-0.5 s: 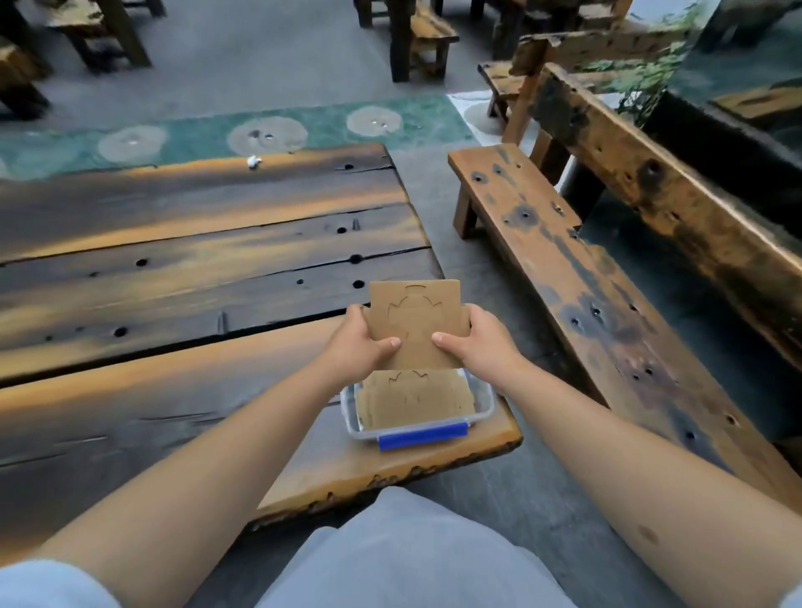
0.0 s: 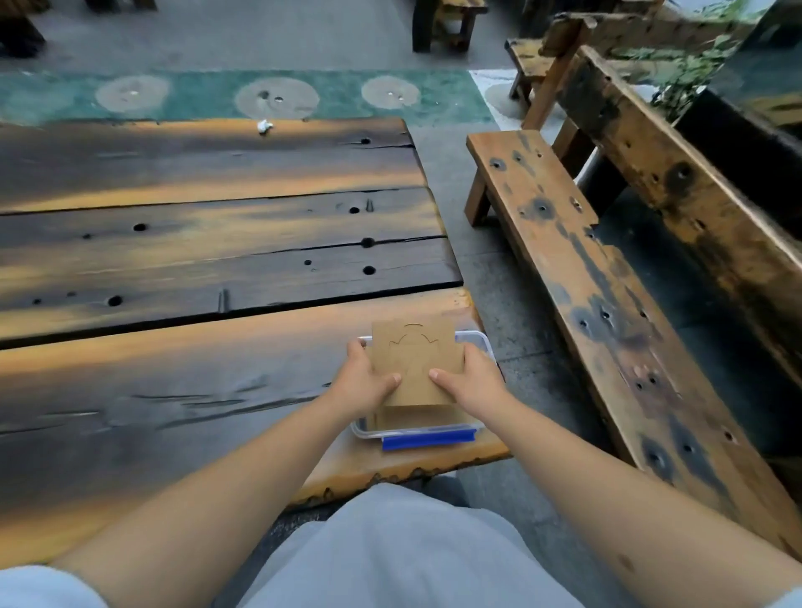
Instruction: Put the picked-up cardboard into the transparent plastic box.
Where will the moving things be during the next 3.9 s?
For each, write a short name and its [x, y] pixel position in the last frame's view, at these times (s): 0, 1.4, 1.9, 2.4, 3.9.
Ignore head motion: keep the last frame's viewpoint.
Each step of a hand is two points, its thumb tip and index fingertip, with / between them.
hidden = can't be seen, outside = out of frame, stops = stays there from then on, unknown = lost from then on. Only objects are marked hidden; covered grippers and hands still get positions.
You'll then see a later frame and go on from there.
brown die-cut cardboard: [415, 362] [424, 397] [427, 399] [428, 401] [421, 399]
left hand: [399, 371]/[371, 341] [411, 384]/[377, 372] [412, 395]/[384, 379] [417, 402]/[400, 393] [397, 378]/[395, 393]
right hand: [430, 368]/[447, 355] [436, 371]/[466, 368] [431, 389]/[455, 374] [438, 392]/[442, 383] [435, 366]/[434, 383]

